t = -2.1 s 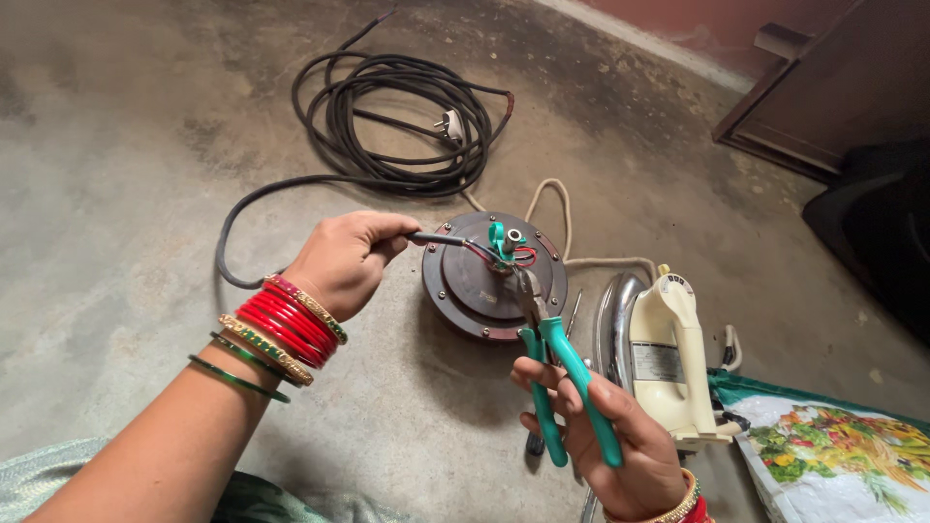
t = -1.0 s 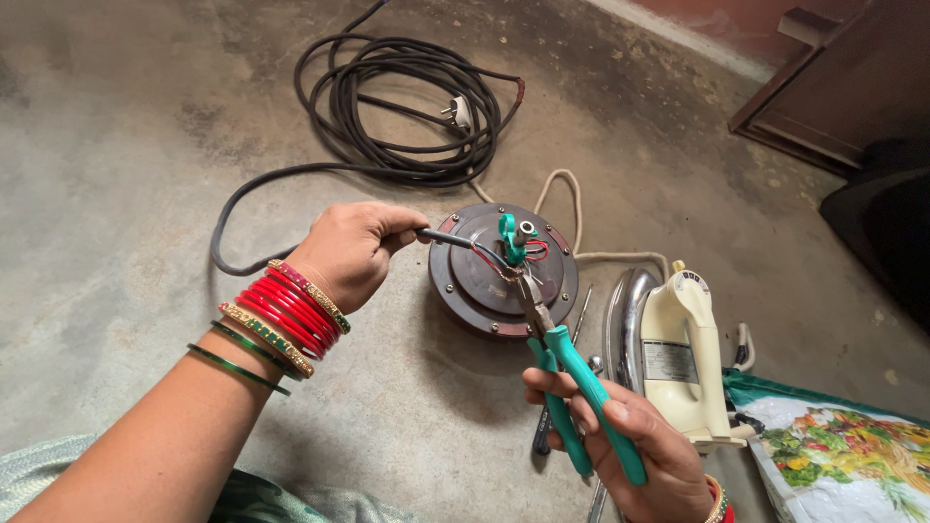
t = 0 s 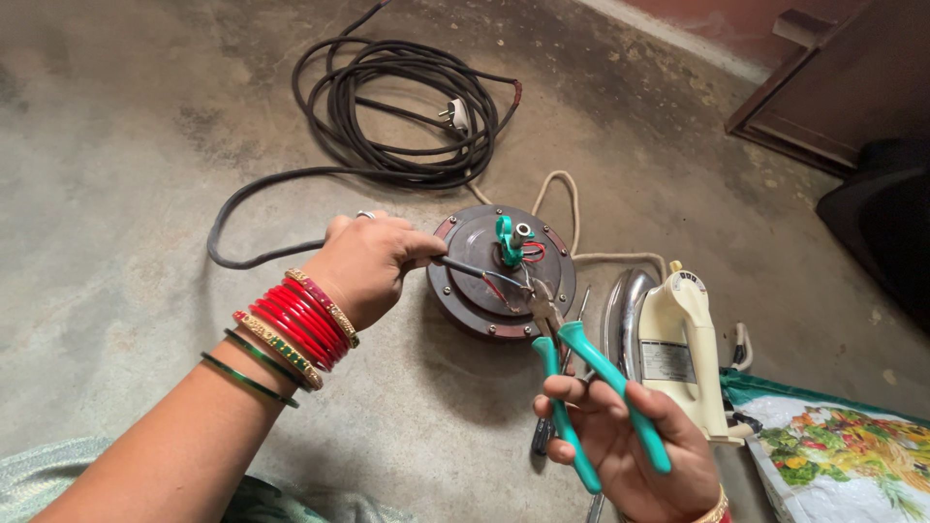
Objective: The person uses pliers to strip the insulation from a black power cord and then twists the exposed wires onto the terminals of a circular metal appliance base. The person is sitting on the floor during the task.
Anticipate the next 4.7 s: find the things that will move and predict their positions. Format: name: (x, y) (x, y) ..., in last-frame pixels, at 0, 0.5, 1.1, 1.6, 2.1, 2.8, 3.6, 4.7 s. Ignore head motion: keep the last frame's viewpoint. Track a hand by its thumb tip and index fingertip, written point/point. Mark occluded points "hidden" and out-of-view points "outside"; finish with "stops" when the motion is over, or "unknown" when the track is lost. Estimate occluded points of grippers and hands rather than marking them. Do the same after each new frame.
teal-handled pliers: (567, 356) (517, 373) (554, 371) (567, 370) (540, 378) (542, 381) (516, 398) (546, 376)
black power cord: (449, 261) (445, 262) (454, 281) (436, 263) (443, 264) (440, 267) stops
left hand: (421, 257)/(442, 256) (407, 258)/(441, 254) (419, 282)/(445, 281) (410, 267)/(431, 255) (419, 263)/(435, 253) (412, 265)/(432, 256) (411, 273)/(428, 264) (406, 278)/(428, 268)
right hand: (640, 384)/(615, 415) (521, 447)/(519, 426) (571, 403)/(530, 405) (601, 417)/(564, 374) (576, 432)/(543, 432) (591, 428)/(553, 432) (530, 447)/(509, 432) (588, 420)/(563, 434)

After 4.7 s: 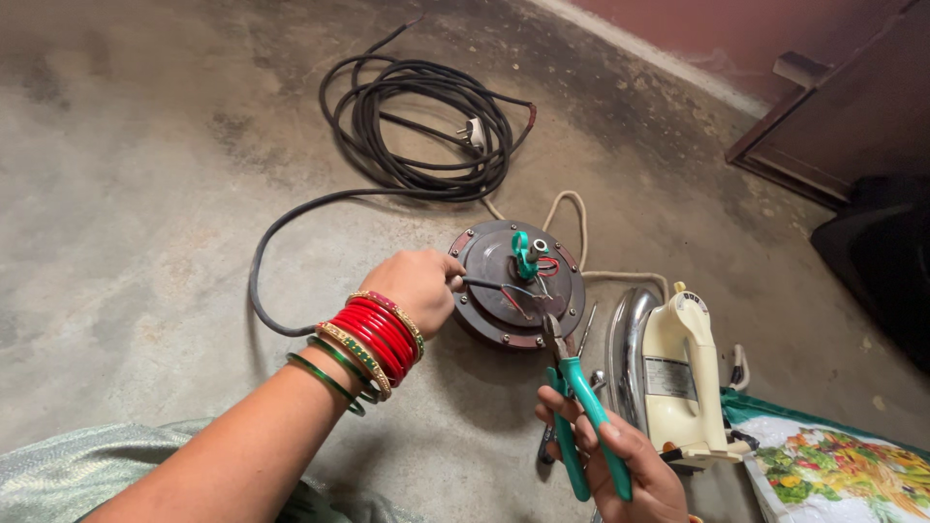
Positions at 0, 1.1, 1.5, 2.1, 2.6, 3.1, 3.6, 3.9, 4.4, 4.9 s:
teal-handled pliers: (571, 384) (571, 381) (573, 372) (578, 370) (579, 371) (578, 372) (585, 374) (584, 377) (578, 371) (570, 364)
left hand: (444, 285)/(462, 277) (458, 284)/(465, 279) (463, 287)/(471, 280) (460, 285)/(469, 277) (465, 280)/(468, 273) (463, 282)/(469, 273) (469, 276)/(472, 269) (463, 285)/(467, 286) (462, 289)/(466, 295) (461, 289)/(464, 294)
right hand: (612, 425)/(587, 438) (581, 446)/(568, 404) (603, 436)/(575, 431) (619, 423)/(577, 395) (623, 425)/(577, 417) (623, 426)/(569, 394) (633, 429)/(588, 421) (631, 431)/(582, 404) (626, 422)/(595, 427) (620, 414)/(593, 421)

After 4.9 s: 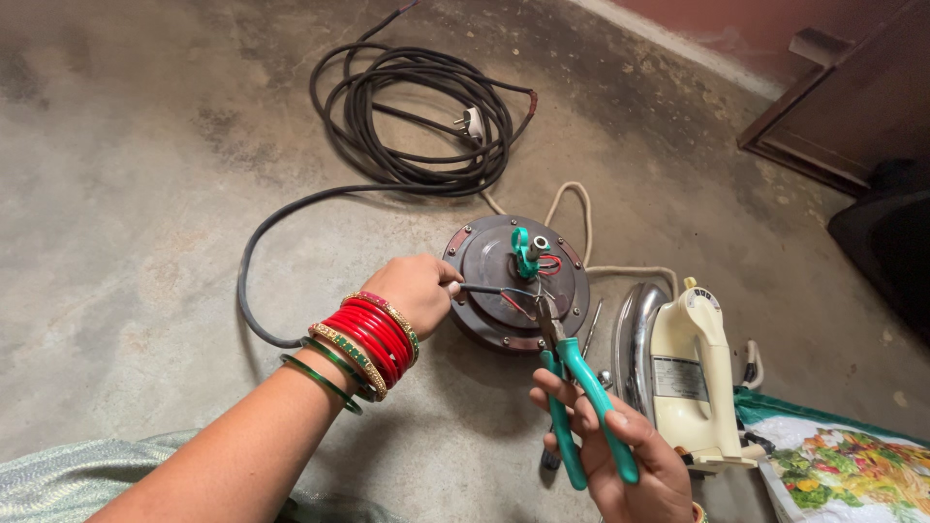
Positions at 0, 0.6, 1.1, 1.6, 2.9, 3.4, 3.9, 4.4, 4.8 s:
left hand: (454, 285)/(458, 290) (451, 284)/(458, 281) (453, 285)/(459, 287) (454, 287)/(460, 289) (463, 282)/(465, 275) stops
right hand: (617, 412)/(590, 420) (626, 424)/(593, 431) (634, 423)/(600, 431) (625, 411)/(597, 422) (556, 444)/(563, 428) (634, 399)/(627, 415) (551, 423)/(538, 418) (559, 440)/(565, 414) (594, 414)/(575, 442)

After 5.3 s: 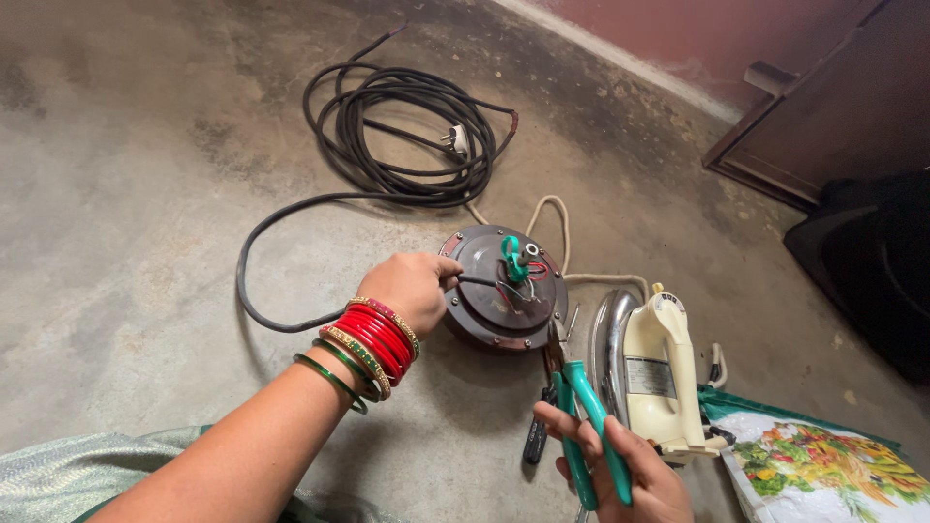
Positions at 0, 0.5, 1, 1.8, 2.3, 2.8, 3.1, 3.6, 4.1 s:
teal-handled pliers: (573, 386) (565, 384) (556, 372) (553, 373) (551, 374) (549, 371) (548, 365) stops
right hand: (618, 421)/(586, 444) (611, 423)/(572, 431) (598, 407)/(572, 431) (589, 417)/(561, 429) (582, 416)/(560, 430) (580, 408)/(561, 424) (579, 401)/(558, 419) (583, 397)/(561, 421) (611, 384)/(607, 412)

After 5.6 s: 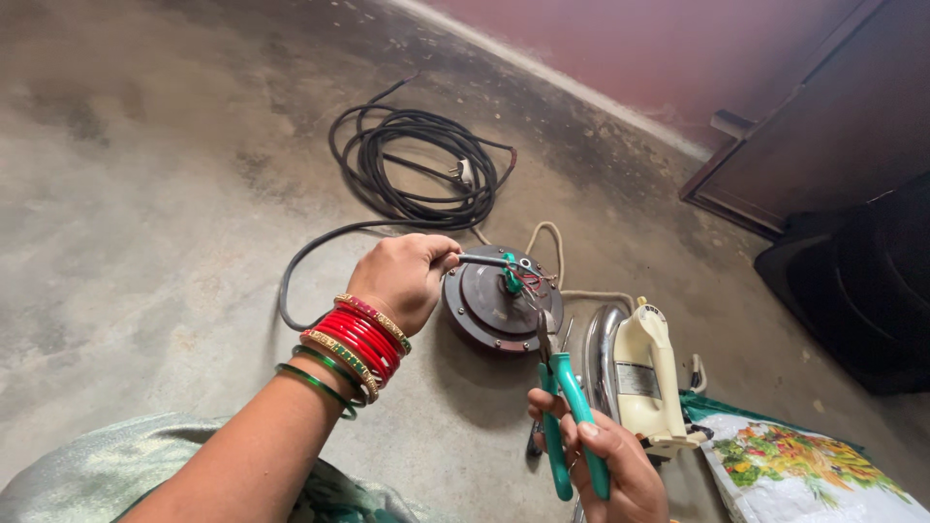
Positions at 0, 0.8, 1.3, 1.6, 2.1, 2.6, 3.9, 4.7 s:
teal-handled pliers: (559, 376) (554, 369) (541, 372) (472, 411) (513, 394) (537, 382) (532, 396) (535, 391)
black power cord: (468, 259) (469, 262) (469, 270) (445, 245) (458, 266) (457, 267) (457, 277) (458, 276)
left hand: (456, 253)/(460, 250) (451, 258)/(461, 258) (448, 267)/(458, 265) (425, 242)/(433, 243) (440, 262)/(448, 261) (429, 254)/(455, 259) (428, 265)/(455, 268) (433, 263)/(458, 268)
right hand: (594, 425)/(556, 401) (587, 433)/(562, 442) (583, 400)/(554, 429) (478, 474)/(491, 467) (552, 439)/(508, 414) (555, 429)/(533, 422) (572, 413)/(529, 412) (564, 419)/(552, 443)

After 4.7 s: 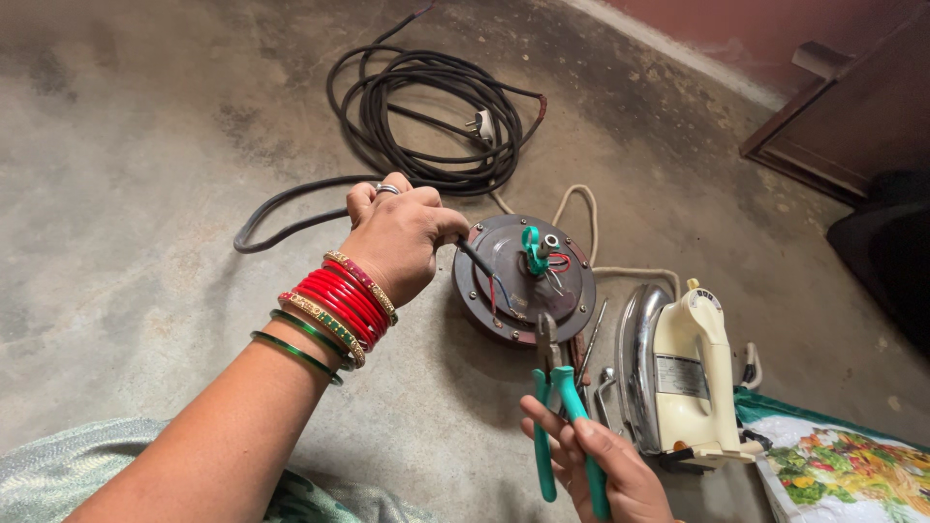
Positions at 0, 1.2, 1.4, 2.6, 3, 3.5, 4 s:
teal-handled pliers: (558, 386) (545, 399) (544, 399) (562, 383) (559, 379) (572, 362) (586, 358)
black power cord: (469, 251) (469, 260) (469, 260) (463, 241) (462, 242) (463, 231) (452, 219)
left hand: (438, 235)/(469, 242) (431, 249)/(468, 252) (433, 245)/(470, 249) (442, 228)/(458, 233) (438, 232)/(456, 234) (443, 223)/(455, 224) (429, 212)/(445, 214)
right hand: (592, 422)/(576, 449) (588, 439)/(559, 452) (589, 435)/(563, 457) (562, 430)/(553, 438) (558, 434)/(548, 434) (628, 395)/(603, 425) (603, 403)/(580, 397)

